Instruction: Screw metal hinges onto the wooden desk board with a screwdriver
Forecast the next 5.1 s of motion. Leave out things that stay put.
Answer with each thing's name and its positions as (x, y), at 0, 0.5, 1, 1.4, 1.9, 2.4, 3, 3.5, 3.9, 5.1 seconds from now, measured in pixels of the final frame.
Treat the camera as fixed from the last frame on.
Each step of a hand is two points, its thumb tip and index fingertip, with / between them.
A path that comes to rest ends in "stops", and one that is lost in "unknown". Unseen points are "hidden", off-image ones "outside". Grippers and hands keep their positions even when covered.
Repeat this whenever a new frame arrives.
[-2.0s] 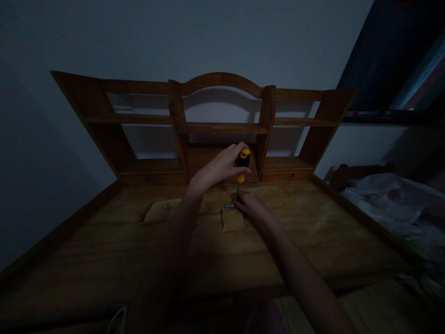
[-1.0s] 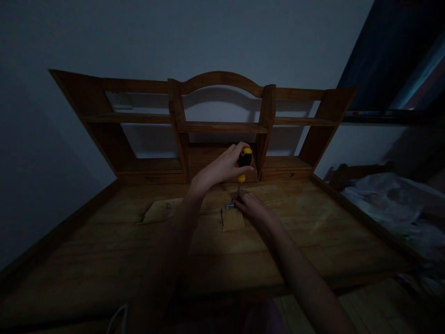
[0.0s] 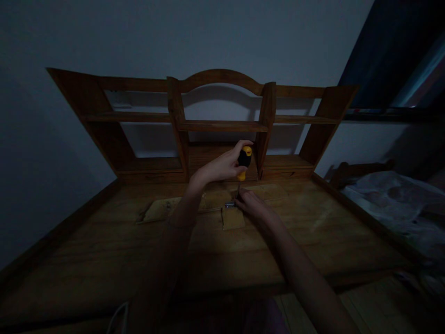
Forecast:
yellow and black screwdriver: (243, 168) (242, 169) (243, 169) (244, 169) (244, 169) (243, 169) (245, 168) (246, 165) (244, 162) (220, 153)
left hand: (249, 170)/(255, 147) (250, 173)/(251, 149) (252, 172)/(253, 149) (250, 173)/(250, 155) (250, 173)/(250, 156) (252, 173)/(249, 156) (253, 171)/(249, 157) (256, 166)/(250, 150) (255, 162)/(246, 146) (228, 138)/(220, 132)

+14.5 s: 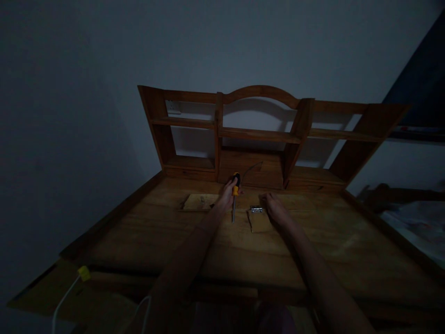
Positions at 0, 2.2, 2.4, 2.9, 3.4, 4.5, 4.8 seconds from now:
yellow and black screwdriver: (236, 191) (235, 192) (235, 192) (235, 192) hidden (264, 213) (258, 217)
small cardboard piece with metal hinge: (259, 220) (259, 220) (259, 220) (256, 220) (273, 190) (274, 190) (265, 192)
right hand: (265, 201)/(261, 200) (266, 205)/(264, 201) (262, 210)/(261, 207) (262, 217)/(268, 220) (280, 192)/(282, 193) (277, 194)/(279, 189) (270, 197)/(268, 197)

